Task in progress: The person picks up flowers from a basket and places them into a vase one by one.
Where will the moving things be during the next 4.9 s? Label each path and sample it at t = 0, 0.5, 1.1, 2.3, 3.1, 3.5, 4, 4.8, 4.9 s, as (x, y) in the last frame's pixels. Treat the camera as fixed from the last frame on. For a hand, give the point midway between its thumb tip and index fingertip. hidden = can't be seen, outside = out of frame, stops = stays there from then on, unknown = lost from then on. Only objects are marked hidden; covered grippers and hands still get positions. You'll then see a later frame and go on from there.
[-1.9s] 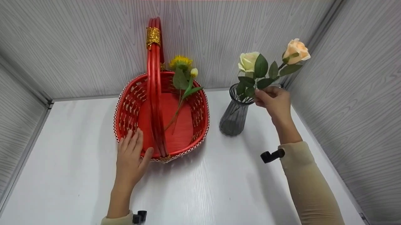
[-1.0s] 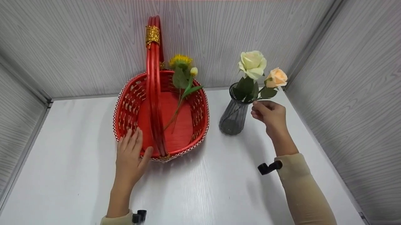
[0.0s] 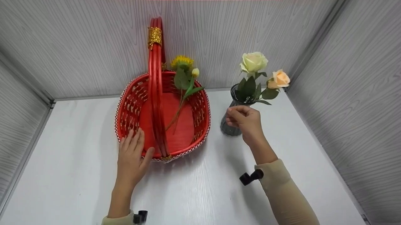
right hand: (225, 107) (208, 105) (188, 105) (177, 108) (178, 108) (176, 109) (175, 108) (181, 103) (180, 103)

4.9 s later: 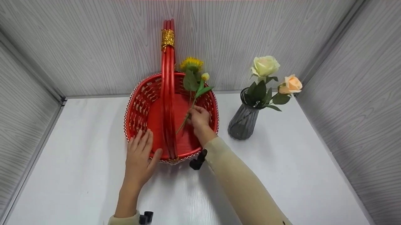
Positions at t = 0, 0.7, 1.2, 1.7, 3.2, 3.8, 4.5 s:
pale yellow tulip: (196, 97) (195, 95) (187, 94) (197, 102) (212, 96) (227, 87) (236, 75)
right hand: (189, 105) (186, 104) (179, 105) (188, 106) (209, 108) (228, 97) (239, 83)

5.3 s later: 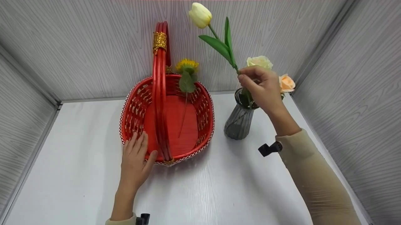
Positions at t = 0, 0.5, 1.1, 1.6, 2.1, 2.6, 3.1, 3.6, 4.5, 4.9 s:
pale yellow tulip: hidden (233, 65) (230, 76) (233, 79) (234, 79) (239, 83) (238, 85) (241, 86) (237, 93) (237, 93)

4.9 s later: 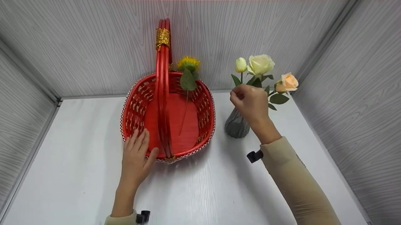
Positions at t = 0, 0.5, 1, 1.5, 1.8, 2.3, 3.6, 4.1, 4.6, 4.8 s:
right hand: (231, 90) (213, 93) (201, 97) (195, 98) (194, 100) (189, 99) (187, 99) (184, 100) stops

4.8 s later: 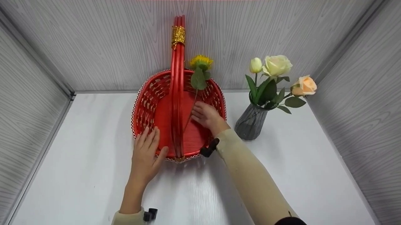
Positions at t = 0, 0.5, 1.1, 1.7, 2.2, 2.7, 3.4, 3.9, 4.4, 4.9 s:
yellow sunflower: (198, 83) (200, 82) (193, 84) (199, 87) (196, 87) (198, 83) (205, 81) (215, 82) (229, 81) (244, 84)
right hand: (193, 101) (194, 98) (187, 101) (191, 100) (190, 101) (191, 98) (196, 98) (206, 99) (217, 100) (230, 103)

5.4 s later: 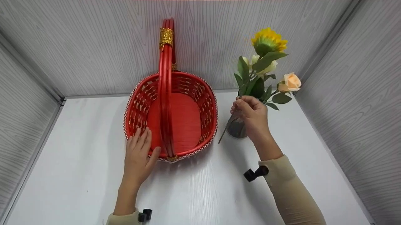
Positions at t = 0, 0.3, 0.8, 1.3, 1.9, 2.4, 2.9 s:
yellow sunflower: (249, 80) (262, 78) (281, 74) (290, 67) (299, 62) (307, 60) (290, 65)
right hand: (234, 98) (246, 93) (264, 85) (273, 78) (284, 69) (286, 68) (269, 78)

